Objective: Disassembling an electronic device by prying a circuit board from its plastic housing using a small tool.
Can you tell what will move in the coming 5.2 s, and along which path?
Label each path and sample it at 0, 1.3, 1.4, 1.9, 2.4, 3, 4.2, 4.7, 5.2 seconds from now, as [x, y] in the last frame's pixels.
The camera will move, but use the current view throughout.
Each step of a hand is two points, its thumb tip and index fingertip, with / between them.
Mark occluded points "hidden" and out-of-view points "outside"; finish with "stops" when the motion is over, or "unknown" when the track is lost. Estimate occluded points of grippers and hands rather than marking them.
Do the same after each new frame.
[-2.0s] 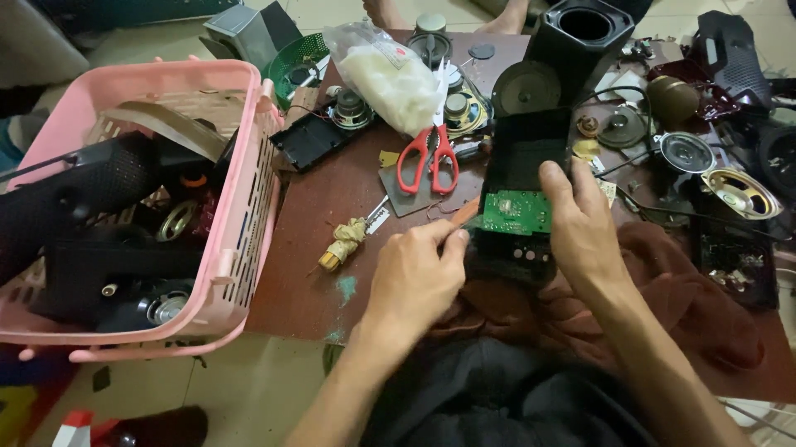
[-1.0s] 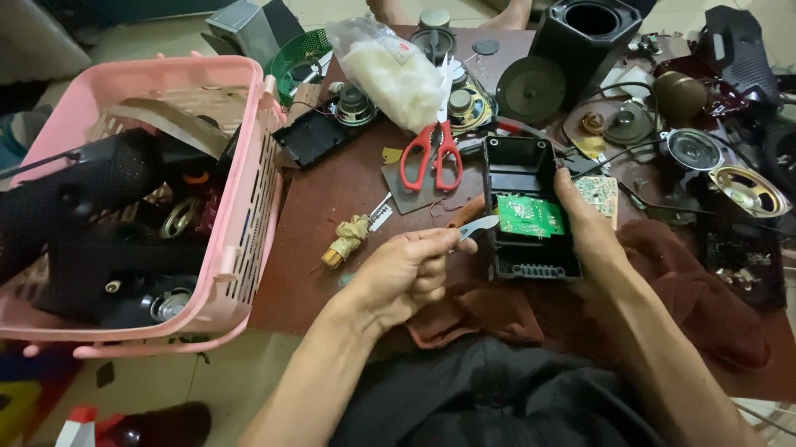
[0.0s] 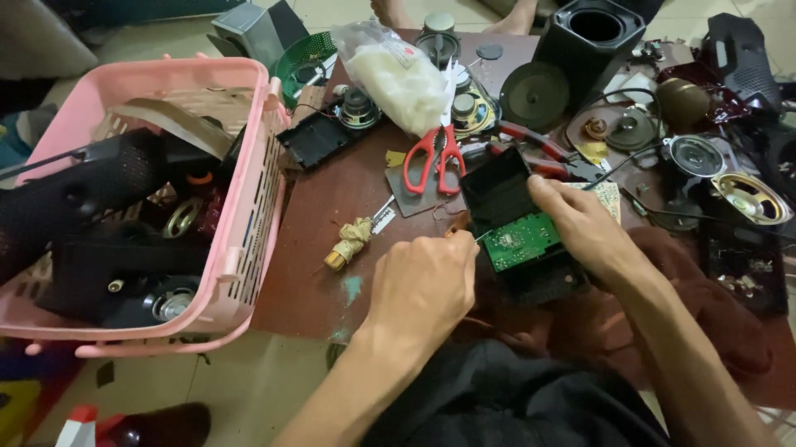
black plastic housing with green circuit board: [522, 230] [542, 193] [544, 193] [543, 197] [541, 198] [523, 192] [503, 188] [523, 207] [524, 206]
flat metal pry tool: [479, 238] [495, 239] [494, 241] [494, 229] [464, 206] [427, 205] hidden [514, 308] [514, 315]
left hand: [462, 247]/[453, 264] [492, 250]/[504, 268] [490, 253]/[503, 271] [488, 245]/[501, 260] [463, 225]/[479, 248] [511, 191]/[448, 199] [521, 234]/[467, 235] [494, 253]/[482, 273] [493, 257]/[484, 274]
right hand: [531, 181]/[520, 196] [581, 182]/[563, 184] [579, 188]/[567, 185] [579, 188]/[562, 191] [594, 179]/[571, 174] [563, 166]/[529, 186] [519, 224]/[540, 172] [564, 205]/[511, 194] [550, 215]/[514, 199]

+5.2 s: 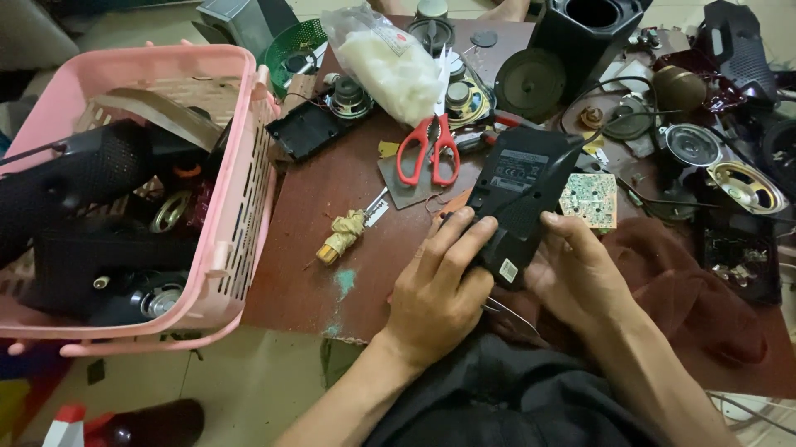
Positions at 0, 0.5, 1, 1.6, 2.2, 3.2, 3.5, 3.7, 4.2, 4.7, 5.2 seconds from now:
black plastic housing with green circuit board: [520, 201] [521, 201] [529, 201] [520, 204] [520, 194] [483, 207] stops
flat metal pry tool: [510, 313] [509, 310] [423, 221] [434, 212] [466, 210] hidden hidden hidden hidden hidden hidden
left hand: [489, 254]/[480, 272] [513, 270]/[480, 273] [462, 225]/[442, 246] [473, 221]/[443, 229] [532, 265]/[449, 204] [426, 195]/[467, 214] [421, 184]/[472, 212] [420, 182]/[470, 212] [428, 186]/[469, 214] [430, 186]/[472, 214] [434, 188]/[469, 208]
right hand: [547, 210]/[510, 194] [557, 200]/[515, 192] [538, 192]/[512, 192] [519, 218]/[511, 196] [556, 196]/[507, 188] [492, 223]/[520, 185] [501, 209]/[517, 172] [493, 194]/[522, 172] [498, 205]/[519, 181] [502, 202]/[521, 181] [506, 204]/[518, 181]

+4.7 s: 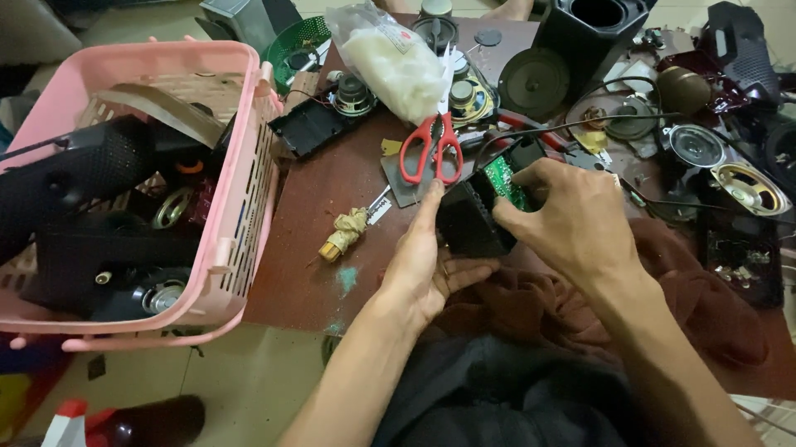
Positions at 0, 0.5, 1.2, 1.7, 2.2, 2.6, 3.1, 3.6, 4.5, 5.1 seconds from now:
black plastic housing with green circuit board: [488, 199] [488, 200] [495, 184] [496, 179] [529, 212] [535, 188] [530, 198] [524, 200] [523, 199] [522, 206]
flat metal pry tool: hidden hidden [457, 235] [445, 228] [445, 231] [482, 202] [481, 220] [480, 215] [483, 220] [476, 226]
left hand: [435, 183]/[477, 212] [439, 186]/[475, 206] [419, 182]/[437, 216] [426, 164]/[440, 196] [456, 169]/[450, 211] [465, 216]/[460, 230] [462, 225]/[464, 237] [457, 219]/[464, 231] [464, 243]/[469, 241] [463, 229]/[462, 248]
right hand: [509, 200]/[527, 179] [513, 202]/[524, 179] [524, 205]/[522, 174] [566, 167]/[556, 163] [591, 189]/[543, 196] [595, 210]/[539, 184] [593, 210]/[547, 189] [585, 212]/[535, 191] [565, 183]/[541, 211] [568, 201]/[537, 209]

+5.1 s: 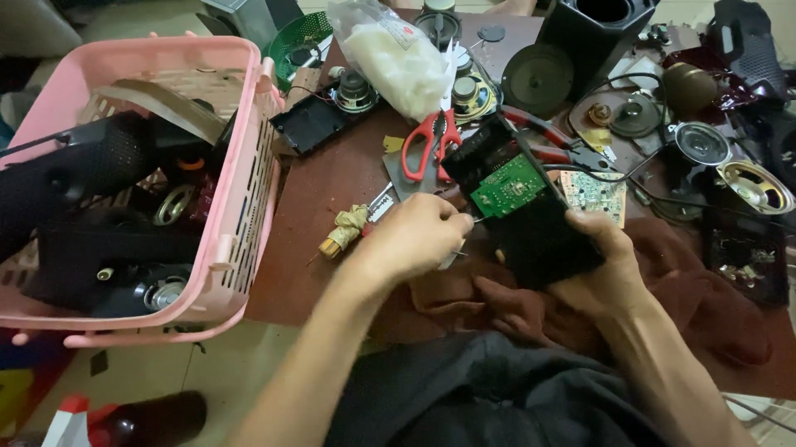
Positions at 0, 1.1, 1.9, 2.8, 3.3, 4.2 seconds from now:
black plastic housing with green circuit board: [522, 201] [542, 184] [525, 196] [548, 214] [558, 220] [549, 208]
flat metal pry tool: [476, 221] [503, 204] [472, 216] [497, 215] [517, 214] [485, 205]
left hand: [463, 225]/[462, 243] [504, 219]/[504, 230] [460, 191]/[461, 207] [491, 210]/[485, 213] [503, 226]/[494, 229] [468, 222]/[473, 204]
right hand: [569, 196]/[538, 205] [593, 203]/[553, 188] [587, 192]/[542, 192] [621, 224]/[567, 206] [636, 237]/[571, 209] [620, 224]/[569, 196]

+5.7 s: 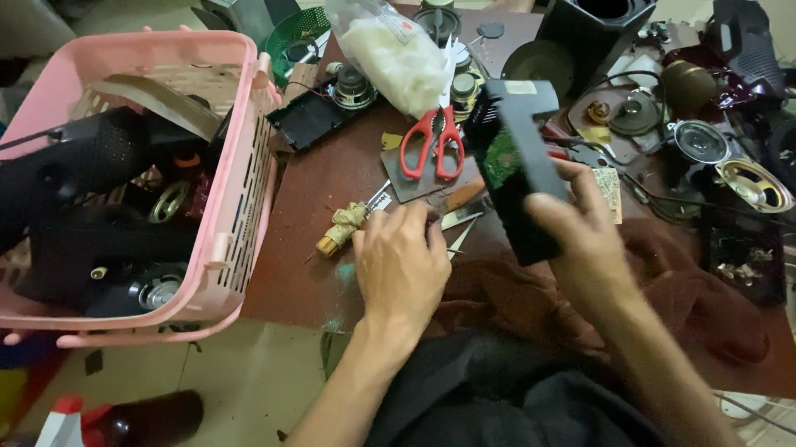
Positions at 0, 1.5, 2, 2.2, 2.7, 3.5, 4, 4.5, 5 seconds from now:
black plastic housing with green circuit board: [514, 168] [477, 179] [487, 180] [487, 174] [504, 195] [506, 198] [470, 185] [474, 192] [483, 195]
black cable: [616, 161] [605, 165] [606, 173] [602, 173] [624, 165] [631, 172] stops
left hand: [434, 226]/[430, 218] [500, 251]/[483, 228] [502, 250]/[486, 221] [508, 250]/[491, 231] [479, 241]/[494, 220] [490, 229]/[472, 199] [501, 226]/[482, 200] [477, 236]/[470, 188] [466, 228]/[469, 194]
right hand: [537, 207]/[537, 164] [507, 185]/[501, 221] [513, 192]/[515, 229] [521, 182]/[507, 214] [530, 183]/[531, 189] [541, 188]/[544, 193] [510, 221]/[509, 209] [511, 225]/[509, 193] [503, 223]/[514, 194]

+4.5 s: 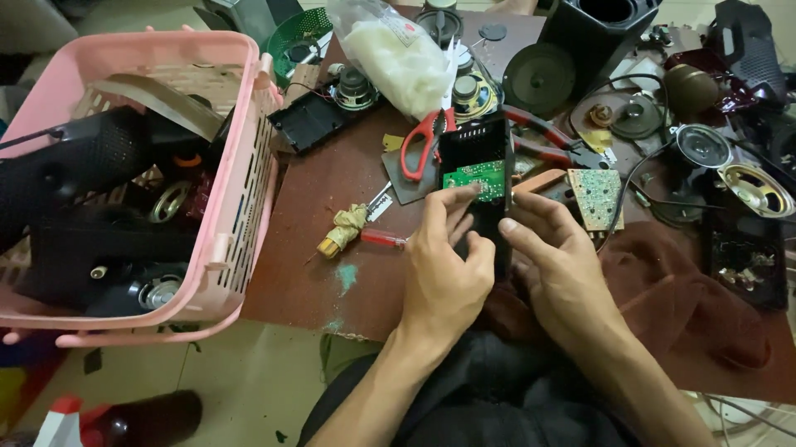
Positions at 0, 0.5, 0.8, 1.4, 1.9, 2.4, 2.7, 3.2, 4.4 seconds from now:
black plastic housing with green circuit board: [476, 196] [485, 199] [488, 199] [491, 200] [494, 194] [494, 191] [493, 191] [494, 197] [523, 211]
flat metal pry tool: hidden hidden [434, 230] hidden hidden hidden hidden [426, 239] [427, 205]
left hand: [479, 240]/[473, 191] [468, 232]/[471, 198] [450, 224]/[441, 195] [455, 231]/[463, 197] [471, 225]/[470, 184] [471, 224]/[466, 191] [474, 223]/[467, 183] [443, 224]/[443, 208] [399, 235]/[404, 228]
right hand: [513, 229]/[512, 197] [505, 227]/[517, 198] [506, 230]/[518, 199] [511, 229]/[519, 197] [510, 238]/[522, 201] [515, 237]/[531, 201] [517, 236]/[529, 203] [523, 228]/[537, 193] [571, 201]/[558, 193]

